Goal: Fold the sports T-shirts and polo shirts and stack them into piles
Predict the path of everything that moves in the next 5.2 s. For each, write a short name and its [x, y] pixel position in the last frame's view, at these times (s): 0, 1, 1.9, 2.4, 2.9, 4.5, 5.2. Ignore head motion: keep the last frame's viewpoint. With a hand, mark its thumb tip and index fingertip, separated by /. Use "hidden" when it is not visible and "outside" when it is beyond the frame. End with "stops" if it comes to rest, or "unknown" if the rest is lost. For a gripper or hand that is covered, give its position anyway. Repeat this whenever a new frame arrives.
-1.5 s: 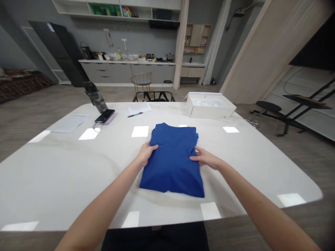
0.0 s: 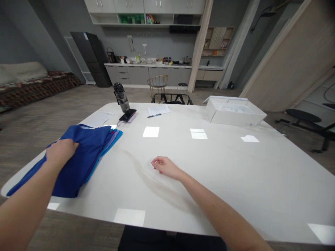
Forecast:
royal blue polo shirt: [73, 159] [187, 150] [179, 165] [175, 165] [169, 168] [170, 166] [173, 164]
left hand: [80, 144]/[73, 148] [230, 172]/[232, 176] [182, 152]/[182, 154] [169, 142]/[168, 146] [143, 156]/[141, 153] [166, 134]/[158, 136] [162, 127]/[165, 122]

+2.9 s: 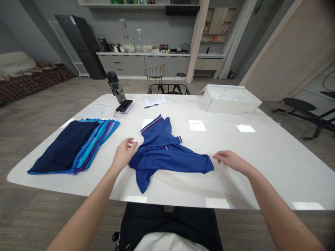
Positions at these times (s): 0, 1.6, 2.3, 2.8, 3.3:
royal blue polo shirt: [165, 153] [167, 153] [169, 150] [170, 152] [172, 149]
left hand: [140, 142]/[138, 140] [163, 123]/[155, 126] [158, 116]/[161, 111] [158, 132]/[160, 124] [164, 115]/[166, 117]
right hand: [212, 155]/[216, 160] [171, 134]/[175, 137] [178, 132]/[181, 134] [177, 132]/[176, 127] [186, 124]/[189, 124]

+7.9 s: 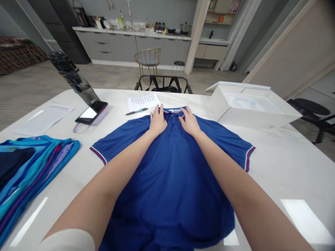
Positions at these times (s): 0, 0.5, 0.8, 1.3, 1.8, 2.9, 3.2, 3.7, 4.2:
royal blue polo shirt: [172, 171] [169, 158] [170, 157] [167, 162] [168, 175] [172, 186] [173, 188] [175, 188] [172, 179]
left hand: [164, 119]/[163, 105] [169, 171]/[168, 156] [167, 206]/[168, 187] outside outside outside outside outside [144, 182]/[143, 163]
right hand: [179, 117]/[180, 109] [178, 176]/[177, 167] [182, 220]/[179, 204] outside/[176, 248] outside outside outside outside [213, 188]/[211, 171]

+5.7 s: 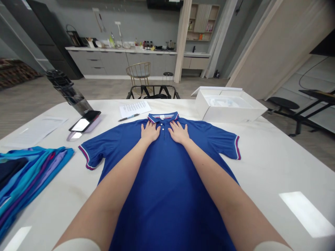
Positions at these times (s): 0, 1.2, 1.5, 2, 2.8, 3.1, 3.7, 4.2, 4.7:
royal blue polo shirt: [165, 178] [169, 172] [172, 174] [164, 179] [163, 176] [162, 185] [159, 197] [156, 187] [156, 186]
left hand: [159, 126]/[157, 122] [195, 120]/[196, 120] [196, 114]/[197, 114] [166, 118]/[169, 128] [150, 125]/[150, 121] [165, 154]/[168, 143] [166, 159]/[172, 153] [201, 193]/[202, 189] [240, 246]/[237, 236]
right hand: [168, 128]/[169, 123] [234, 130]/[239, 133] [239, 114]/[247, 117] [185, 121]/[180, 116] [181, 122]/[181, 118] [179, 139]/[180, 136] [201, 194]/[201, 185] outside outside

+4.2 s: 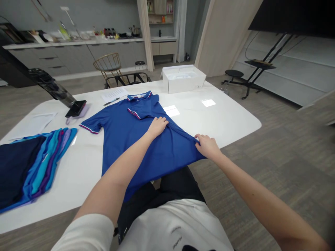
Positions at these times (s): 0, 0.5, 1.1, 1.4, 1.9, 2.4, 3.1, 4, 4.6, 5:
left hand: [165, 124]/[167, 125] [183, 137]/[184, 137] [167, 139]/[169, 139] [159, 145]/[158, 141] [160, 134]/[159, 137] [149, 132]/[149, 135] [137, 104]/[134, 104] [128, 97]/[127, 98] [125, 106]/[125, 107] [105, 111]/[104, 110]
right hand: [198, 143]/[195, 138] [206, 152]/[208, 153] [183, 174]/[183, 171] [171, 164]/[172, 164] [165, 157]/[170, 159] [166, 155]/[171, 159] [156, 101]/[156, 99] [151, 93]/[152, 92] [145, 99]/[146, 100] [137, 100]/[138, 99]

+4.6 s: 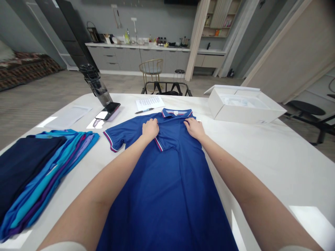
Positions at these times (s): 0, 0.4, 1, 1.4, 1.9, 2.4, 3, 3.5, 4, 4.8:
royal blue polo shirt: [167, 173] [161, 172] [156, 170] [163, 172] [173, 170] [171, 172] [176, 175] [173, 189] [174, 197] [174, 219]
left hand: [158, 124]/[158, 124] [135, 124]/[133, 122] [111, 129]/[108, 133] [154, 99]/[152, 108] [169, 118]/[169, 117] [159, 111]/[160, 113] [172, 126]/[173, 121] [171, 157]/[173, 150] [165, 205]/[159, 201] outside/[144, 238]
right hand: [185, 122]/[185, 121] [175, 120]/[175, 118] [139, 118]/[138, 118] [158, 105]/[158, 105] [185, 127]/[190, 132] [186, 122]/[187, 122] [193, 125]/[196, 121] [181, 152]/[176, 148] [172, 186]/[167, 182] [171, 202]/[168, 194]

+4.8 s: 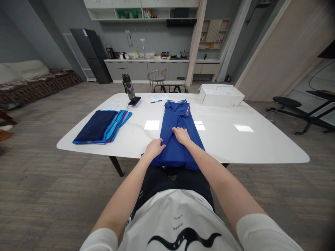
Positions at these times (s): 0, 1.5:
left hand: [164, 145]/[163, 142] [182, 166]/[185, 163]
right hand: [174, 131]/[173, 131] [184, 153]/[181, 154]

